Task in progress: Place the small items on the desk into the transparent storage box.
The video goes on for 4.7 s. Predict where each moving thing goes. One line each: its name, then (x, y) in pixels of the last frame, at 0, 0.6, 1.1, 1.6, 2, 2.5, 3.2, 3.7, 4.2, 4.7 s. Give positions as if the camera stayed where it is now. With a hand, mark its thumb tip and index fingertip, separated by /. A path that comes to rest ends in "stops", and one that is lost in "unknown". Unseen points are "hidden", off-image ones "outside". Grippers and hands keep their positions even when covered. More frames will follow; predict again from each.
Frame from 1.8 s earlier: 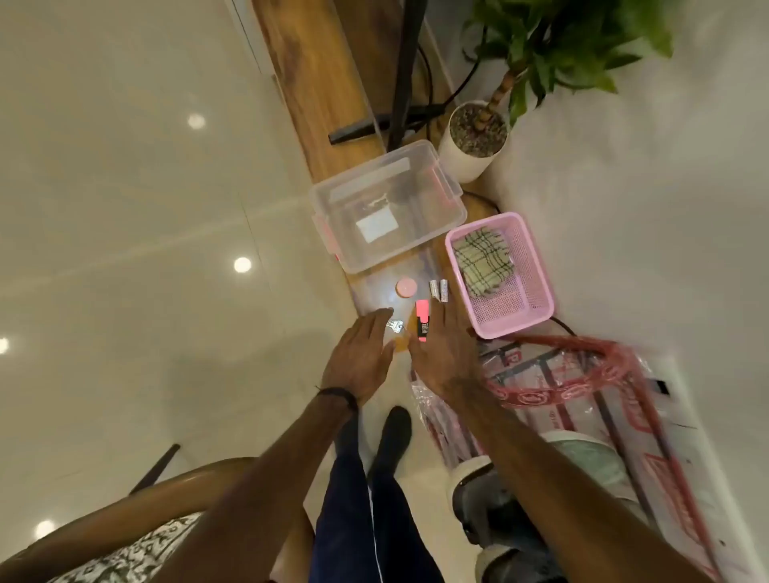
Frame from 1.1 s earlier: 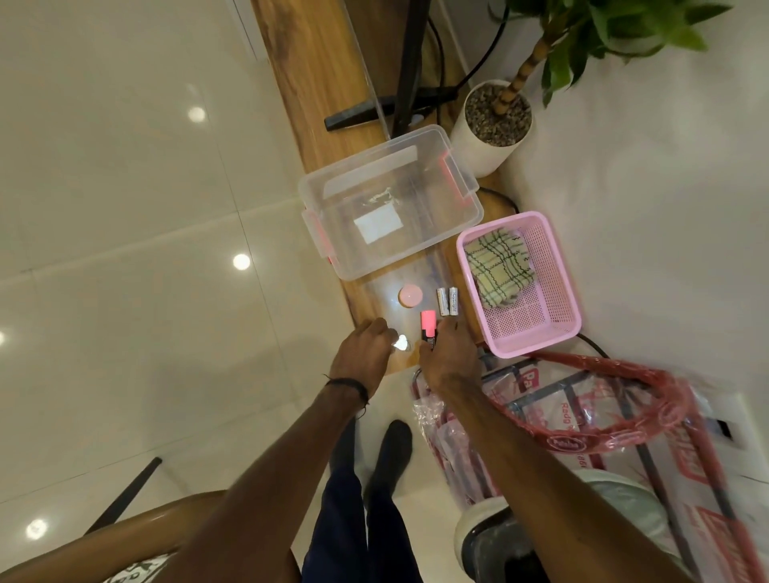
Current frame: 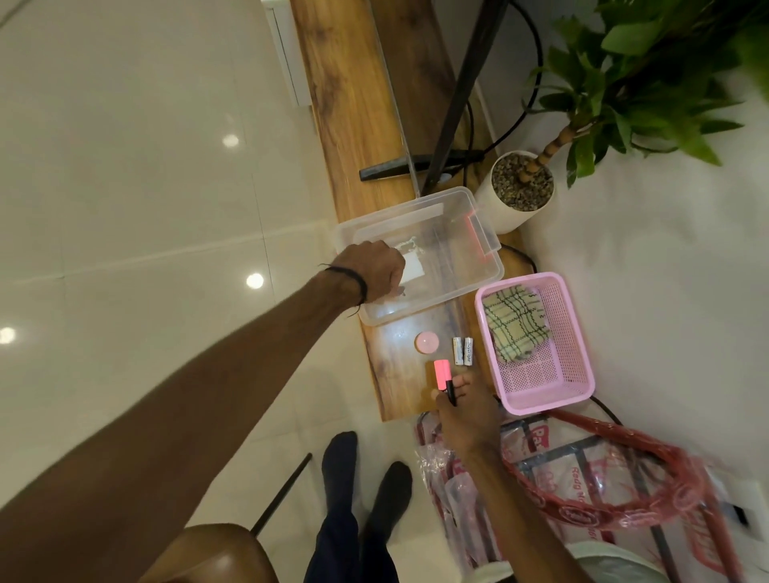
small silver keys: (400, 290) (370, 286) stops
pink highlighter: (446, 380) (449, 243) (398, 286) (405, 282) stops
white battery: (458, 351) (458, 351) (458, 351) (458, 351) (458, 351) (453, 354) (446, 358) (454, 337) (440, 246) (429, 258)
white battery: (469, 351) (469, 351) (469, 351) (469, 351) (469, 351) (462, 357) (453, 366) (460, 346) (449, 249) (446, 244)
left hand: (393, 281)/(391, 283) (387, 258)/(394, 259) (343, 258)/(326, 249) (346, 260)/(342, 243) (388, 296)/(381, 283) (422, 364)/(436, 328) (428, 355)/(440, 333) (406, 252)/(414, 224) (386, 255)/(397, 234) (387, 232)/(389, 211)
right hand: (434, 389)/(450, 378) (450, 259)/(458, 246) (404, 295)/(411, 280) (457, 246)/(454, 247) (449, 355)/(460, 347) (431, 367)/(450, 344) (428, 359)/(438, 356) (443, 342)/(457, 321) (437, 263)/(432, 240) (418, 287)/(412, 258)

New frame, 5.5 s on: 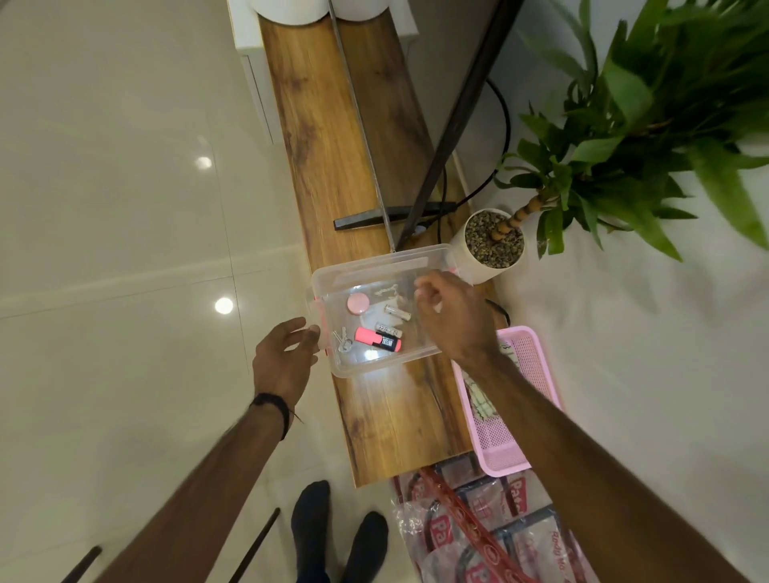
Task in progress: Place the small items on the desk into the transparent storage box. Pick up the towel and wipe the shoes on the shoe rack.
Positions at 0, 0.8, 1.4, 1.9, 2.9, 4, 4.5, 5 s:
green checkered towel: (487, 387) (487, 387) (487, 387) (487, 387) (497, 373) (549, 380) (649, 479) outside
left hand: (314, 330)/(306, 324) (319, 327)/(318, 317) (317, 324)/(312, 318) (372, 363)/(369, 366) (469, 396)/(474, 405) (512, 377)/(493, 394) (652, 515)/(630, 435) outside
right hand: (431, 289)/(430, 279) (474, 311)/(477, 305) (475, 309)/(478, 307) (533, 340)/(536, 334) (480, 409)/(483, 374) (559, 370)/(552, 365) (667, 466)/(624, 435) outside

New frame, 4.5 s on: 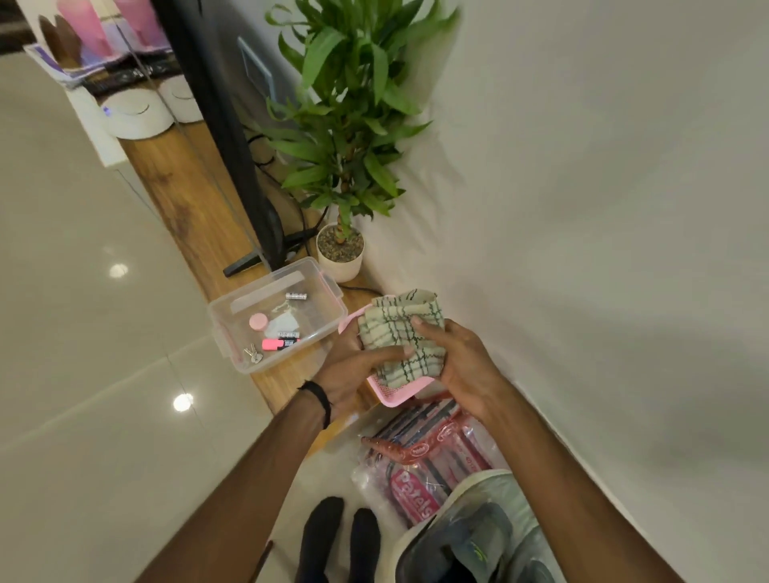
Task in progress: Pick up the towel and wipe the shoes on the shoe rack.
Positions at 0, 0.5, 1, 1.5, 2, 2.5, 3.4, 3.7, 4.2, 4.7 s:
green checkered towel: (402, 337) (503, 379) (695, 559) outside outside outside outside outside outside outside
grey sneaker: (454, 535) (454, 535) (454, 535) (480, 529) (471, 522) (461, 513) (469, 534) (476, 527) (447, 552) outside
left hand: (411, 356)/(402, 321) (504, 364)/(502, 343) (678, 520)/(646, 492) (507, 565)/(489, 582) (488, 536)/(483, 562) (491, 518)/(487, 527) outside outside outside outside
right hand: (412, 326)/(410, 325) (532, 361)/(500, 353) (705, 544)/(662, 504) outside outside outside outside outside outside outside

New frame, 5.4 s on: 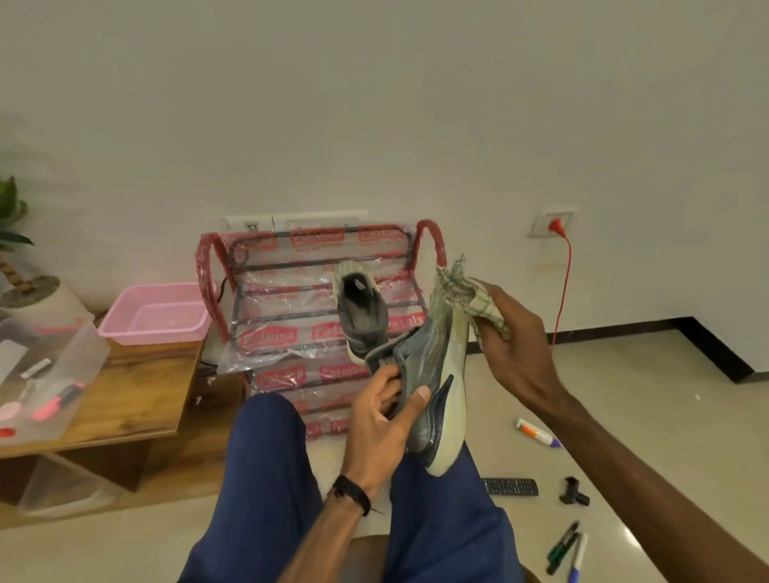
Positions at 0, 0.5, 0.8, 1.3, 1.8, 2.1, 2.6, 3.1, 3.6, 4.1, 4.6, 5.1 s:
green checkered towel: (470, 301) (459, 359) (461, 364) (473, 348) (472, 381) (483, 356) (470, 402) (466, 393) (476, 375) (474, 381) (466, 404) (467, 412)
grey sneaker: (427, 373) (443, 418) (443, 414) (454, 407) stops
left hand: (428, 392)/(412, 366) (445, 426)/(414, 386) (470, 503)/(452, 426) (438, 486)/(466, 439) (446, 482)/(464, 446) (446, 478)/(465, 442) (447, 479)/(466, 445) (453, 480)/(469, 442) (453, 479)/(474, 441) (451, 478)/(472, 443) (448, 480)/(465, 442) (447, 481)/(463, 442)
right hand: (474, 312)/(464, 281) (479, 384)/(452, 353) (474, 389)/(450, 358) (501, 369)/(458, 345) (503, 400)/(462, 378) (509, 379)/(475, 354) (502, 419)/(462, 398) (496, 403)/(461, 383) (499, 391)/(462, 375) (498, 404)/(461, 390) (502, 416)/(459, 402) (500, 416)/(459, 398)

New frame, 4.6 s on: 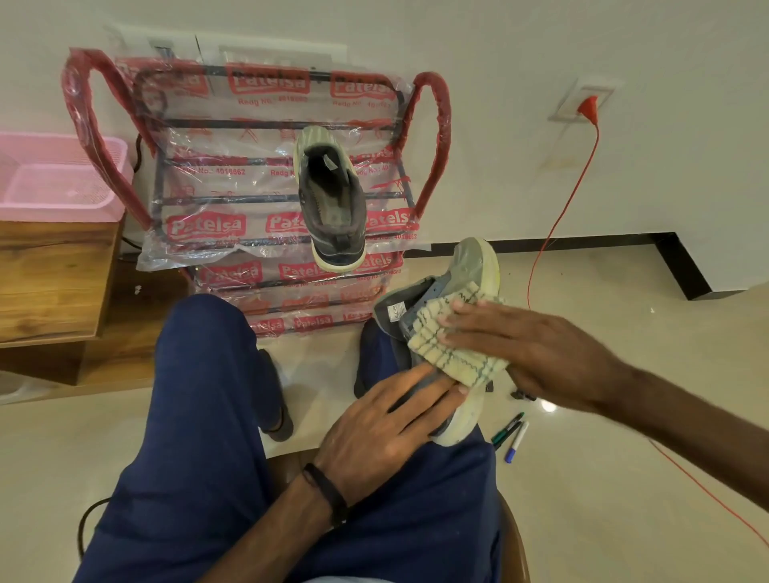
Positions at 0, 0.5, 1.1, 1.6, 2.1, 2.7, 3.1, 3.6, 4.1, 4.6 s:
green checkered towel: (458, 334) (458, 344) (477, 294) (457, 341) (462, 320) (465, 332) (456, 377) (468, 318) (468, 305) (471, 314)
left hand: (426, 416)/(453, 380) (425, 416)/(451, 381) (427, 417)/(454, 380) (426, 421)/(450, 386) (442, 432)/(426, 365) (460, 437)/(416, 357) (462, 438)/(428, 375) (459, 438)/(429, 359) (456, 436)/(427, 357) (451, 437)/(427, 359)
right hand: (499, 352)/(450, 333) (497, 351)/(452, 327) (500, 325)/(460, 304) (489, 361)/(447, 342) (486, 349)/(453, 311) (489, 365)/(457, 322) (507, 373)/(453, 352) (515, 332)/(458, 313) (507, 326)/(456, 310) (508, 330)/(456, 318)

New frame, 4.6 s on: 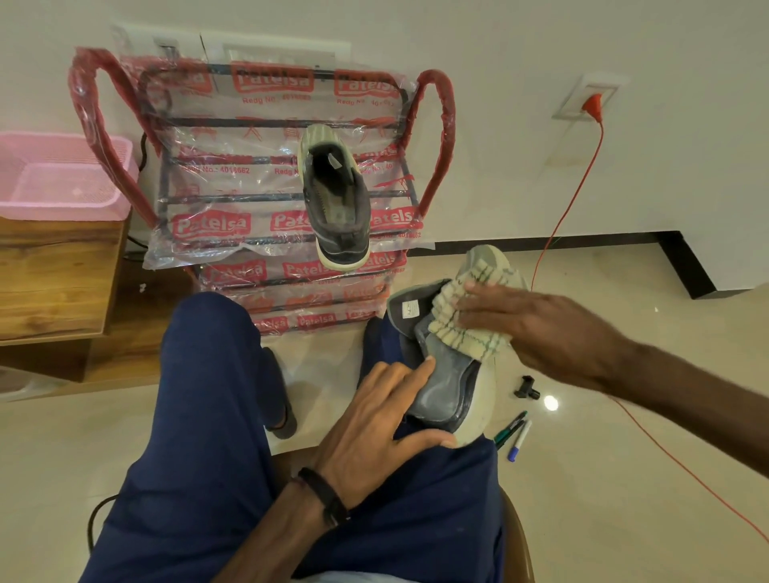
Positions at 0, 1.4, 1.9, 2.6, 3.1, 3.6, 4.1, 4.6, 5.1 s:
green checkered towel: (476, 313) (476, 316) (484, 308) (470, 351) (486, 306) (497, 323) (475, 313) (497, 297) (462, 320)
grey sneaker: (451, 349) (446, 347) (448, 353) (446, 358) (447, 362) (446, 369) (426, 345) (438, 330) (440, 333)
left hand: (456, 434)/(432, 357) (427, 340)/(432, 351) (435, 342)/(425, 376) (427, 346)/(432, 365) (427, 351)/(423, 376) (435, 350)/(428, 366) (438, 374)/(424, 382) (474, 404)/(460, 348) (457, 405)/(444, 366)
right hand: (513, 328)/(461, 316) (513, 348)/(464, 312) (524, 337)/(470, 313) (524, 368)/(462, 348) (533, 333)/(477, 308) (531, 349)/(485, 318) (508, 337)/(463, 309) (531, 322)/(485, 288) (518, 321)/(465, 301)

